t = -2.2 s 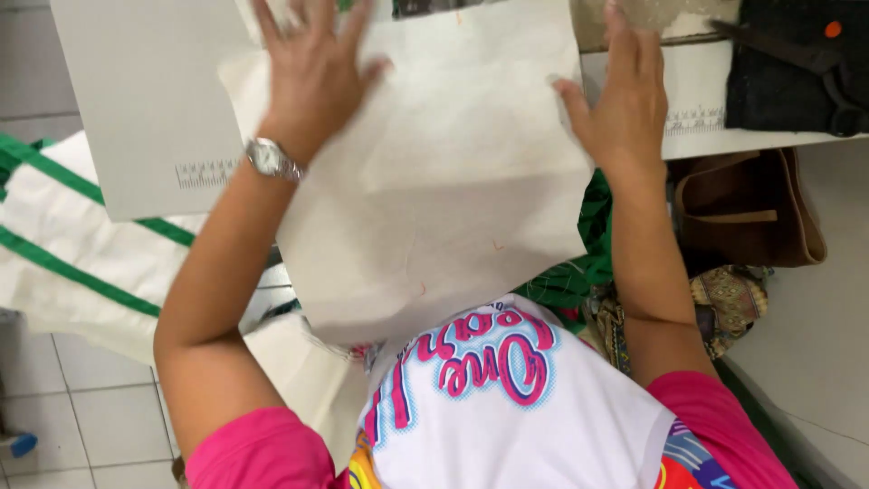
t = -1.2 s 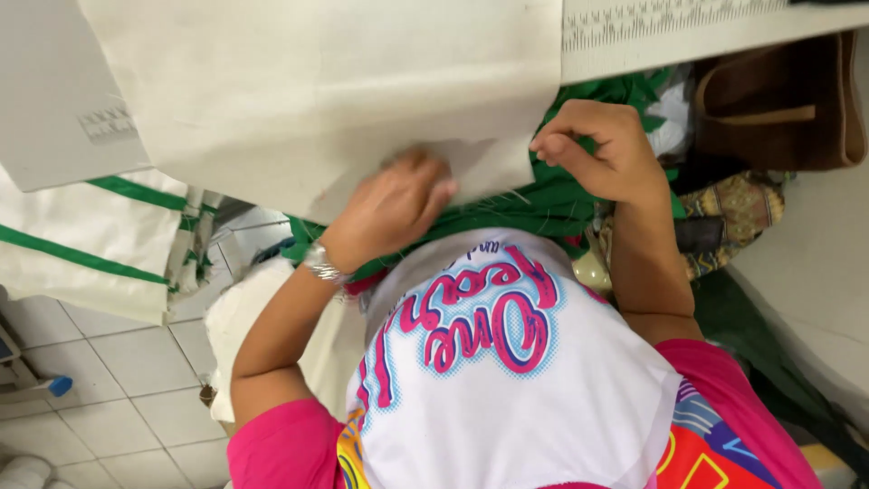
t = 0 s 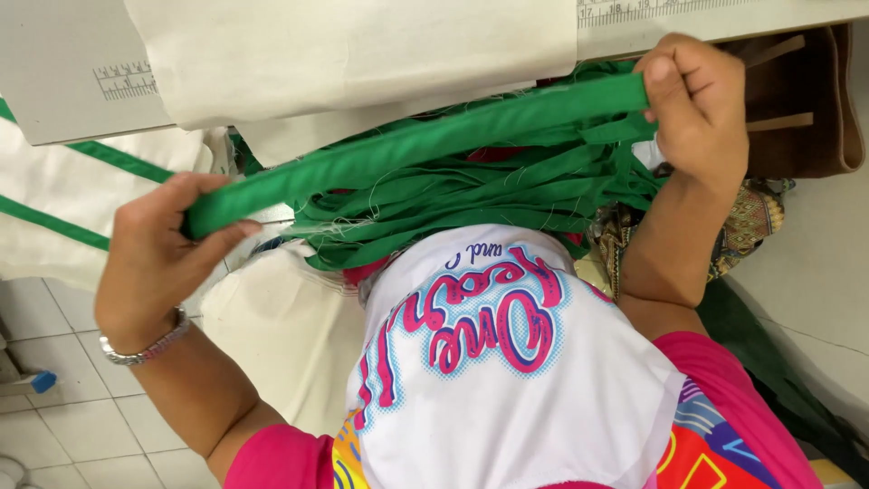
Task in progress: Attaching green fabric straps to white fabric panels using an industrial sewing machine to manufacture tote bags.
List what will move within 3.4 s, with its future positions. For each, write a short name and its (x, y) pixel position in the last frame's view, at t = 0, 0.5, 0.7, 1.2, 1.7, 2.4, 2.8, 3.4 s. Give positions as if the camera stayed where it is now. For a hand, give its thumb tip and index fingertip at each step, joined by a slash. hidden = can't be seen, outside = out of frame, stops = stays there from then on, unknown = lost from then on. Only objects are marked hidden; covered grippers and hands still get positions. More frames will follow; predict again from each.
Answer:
white fabric panel: (360, 54) (360, 54) (360, 54) (360, 54) (360, 54) outside outside outside
green fabric strap: (421, 139) (373, 162) (335, 274) (375, 121) (419, 33) (433, 5) (435, 4) outside
left hand: (253, 222)/(231, 191) (113, 266)/(117, 228) (65, 341)/(77, 321) outside unknown
right hand: (662, 56)/(640, 81) (608, 75)/(609, 94) (560, 125)/(541, 109) (409, 75)/(399, 7) outside outside outside outside

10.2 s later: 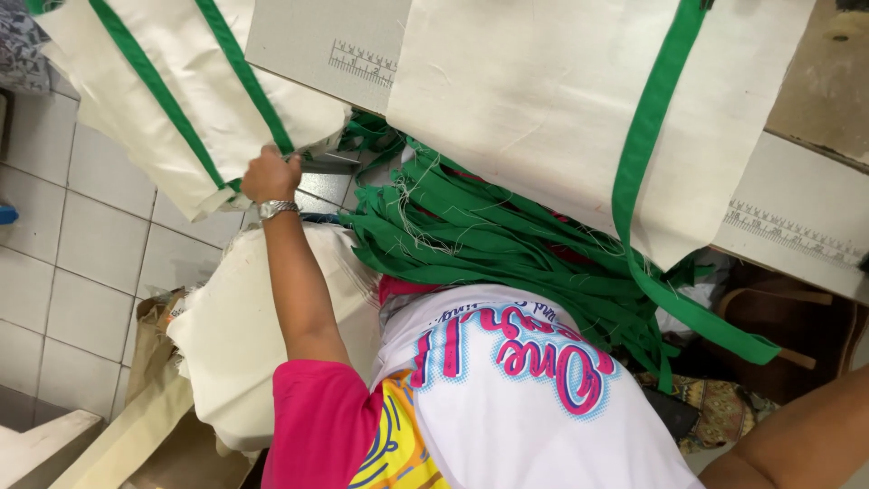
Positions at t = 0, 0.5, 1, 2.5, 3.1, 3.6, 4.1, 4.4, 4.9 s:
white fabric panel: (584, 109) (584, 109) (584, 109) (582, 80) (578, 72) (584, 57) (593, 48) (607, 27) (594, 36)
green fabric strap: (638, 156) (638, 156) (638, 156) (613, 180) (635, 139) (638, 127) (645, 125) (665, 97) (645, 107)
left hand: (298, 157)/(267, 142) (404, 137)/(409, 149) (550, 194)/(554, 180) (627, 174)/(647, 117) unknown

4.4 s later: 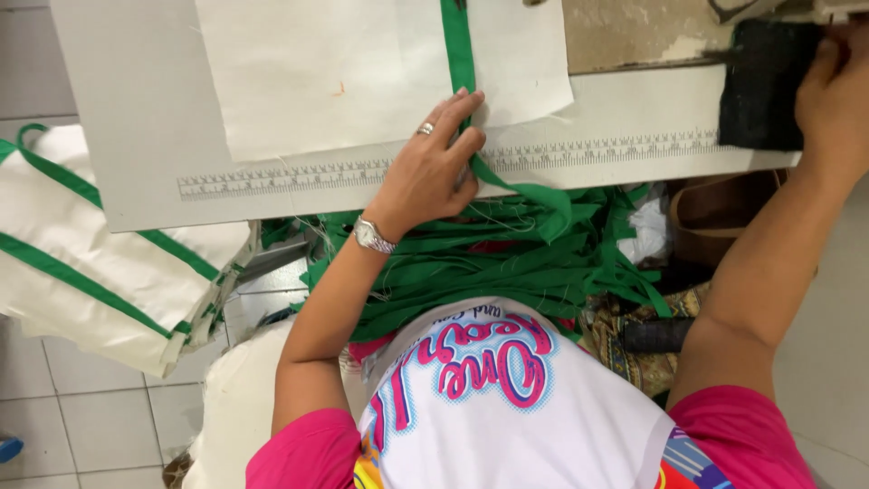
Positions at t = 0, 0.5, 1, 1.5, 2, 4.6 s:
white fabric panel: (380, 61) (380, 70) (381, 69) (377, 69) (378, 79) (368, 109)
green fabric strap: (464, 88) (458, 101) (469, 98) (471, 106) (471, 110) (407, 18)
left hand: (465, 170)/(474, 148) (451, 119)/(452, 82) (455, 136)/(474, 116) (459, 139)/(475, 113) (460, 135)/(474, 115) (461, 119)/(449, 59)
right hand: (823, 38)/(821, 36) (814, 28)/(828, 19) (837, 59)/(818, 58) (464, 68)/(459, 71) (497, 76)/(493, 77) (617, 6)/(610, 3)

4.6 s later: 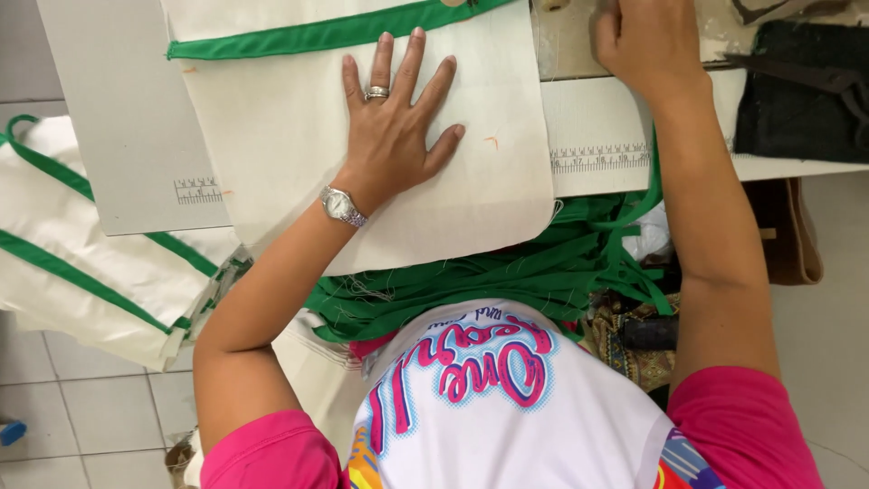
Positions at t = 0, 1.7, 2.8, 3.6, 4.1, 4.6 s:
white fabric panel: (367, 115) (522, 132) (530, 88) (527, 44) hidden hidden
green fabric strap: (407, 20) (466, 117) (465, 93) (464, 52) hidden hidden
left hand: (462, 126)/(451, 64) (461, 164)/(459, 128) (465, 119)/(459, 106) (459, 59)/(457, 26) unknown

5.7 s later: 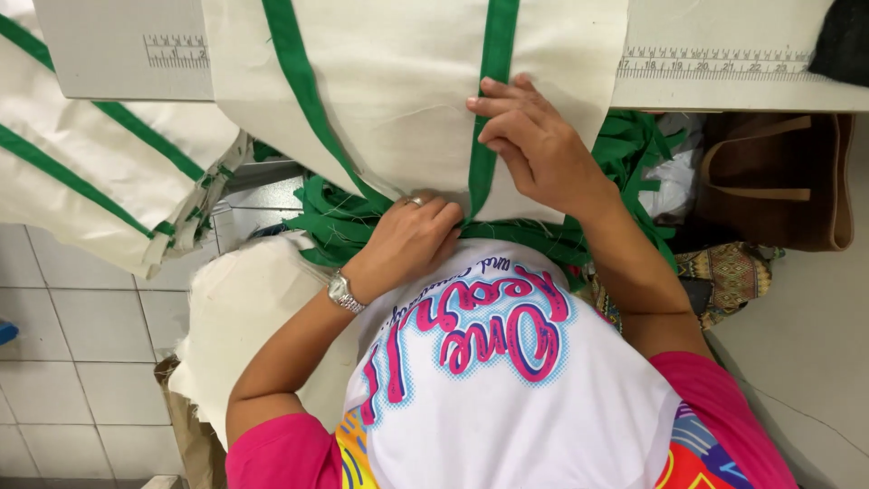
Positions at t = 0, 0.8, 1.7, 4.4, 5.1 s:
white fabric panel: (414, 82) (428, 117) (429, 32) outside outside
green fabric strap: (486, 149) (448, 245) (417, 156) (423, 192) (428, 206)
left hand: (456, 231)/(446, 224) (154, 403)/(148, 413) outside/(107, 0) outside outside
right hand: (491, 137)/(486, 141) (510, 129)/(507, 138) (466, 210)/(458, 214) unknown

